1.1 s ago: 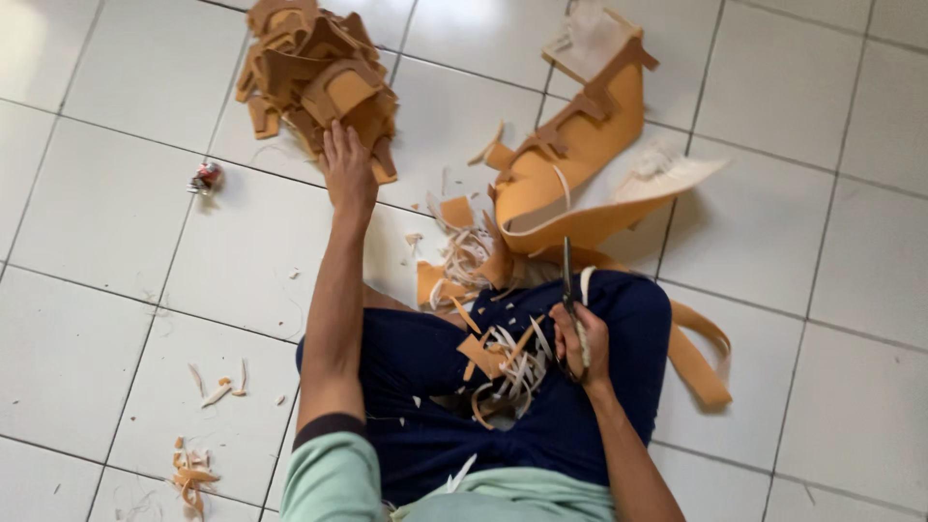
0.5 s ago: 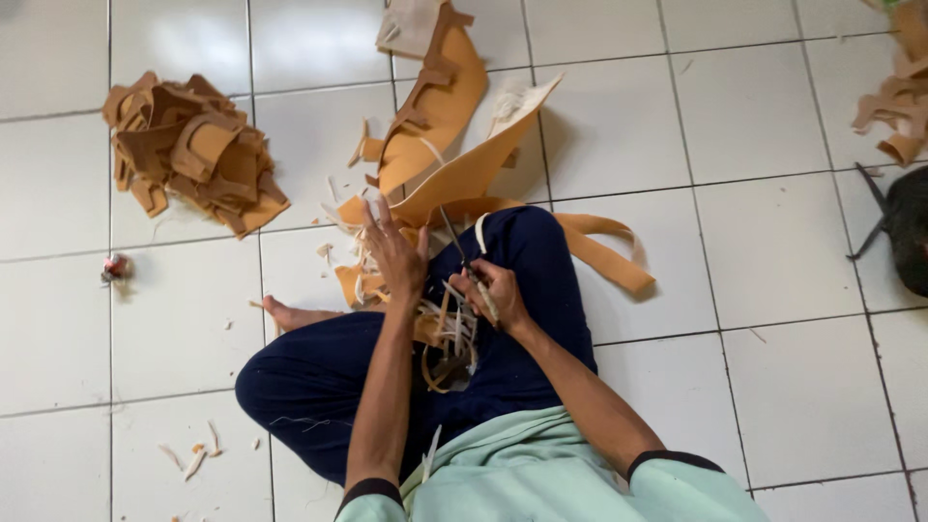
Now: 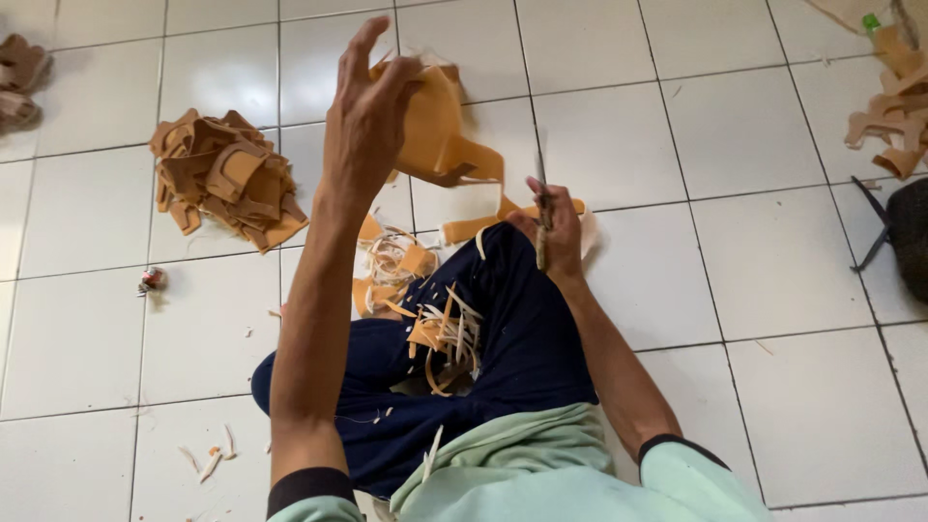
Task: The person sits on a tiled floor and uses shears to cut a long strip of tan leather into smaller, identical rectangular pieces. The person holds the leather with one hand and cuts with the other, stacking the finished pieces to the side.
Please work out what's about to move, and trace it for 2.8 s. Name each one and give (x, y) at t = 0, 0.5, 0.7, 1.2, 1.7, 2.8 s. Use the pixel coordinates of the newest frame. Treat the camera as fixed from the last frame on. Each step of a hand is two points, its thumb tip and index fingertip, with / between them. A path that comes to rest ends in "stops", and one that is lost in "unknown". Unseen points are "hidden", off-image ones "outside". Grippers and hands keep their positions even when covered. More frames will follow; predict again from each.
metal shears: (542, 206) (516, 152) (623, 118) (511, 206) (501, 301) (463, 282)
long tan leather strip: (428, 128) (415, 210) (413, 209) (417, 196) (397, 226) (393, 227)
left hand: (419, 81)/(417, 75) (378, 225)/(361, 231) (399, 246)/(386, 241) (374, 207)/(377, 197) (388, 261)/(384, 241) (378, 261)/(371, 243)
right hand: (515, 215)/(532, 195) (505, 162)/(513, 159) (574, 137)/(610, 126) (486, 229)/(500, 211) (487, 311)/(486, 300) (470, 287)/(449, 312)

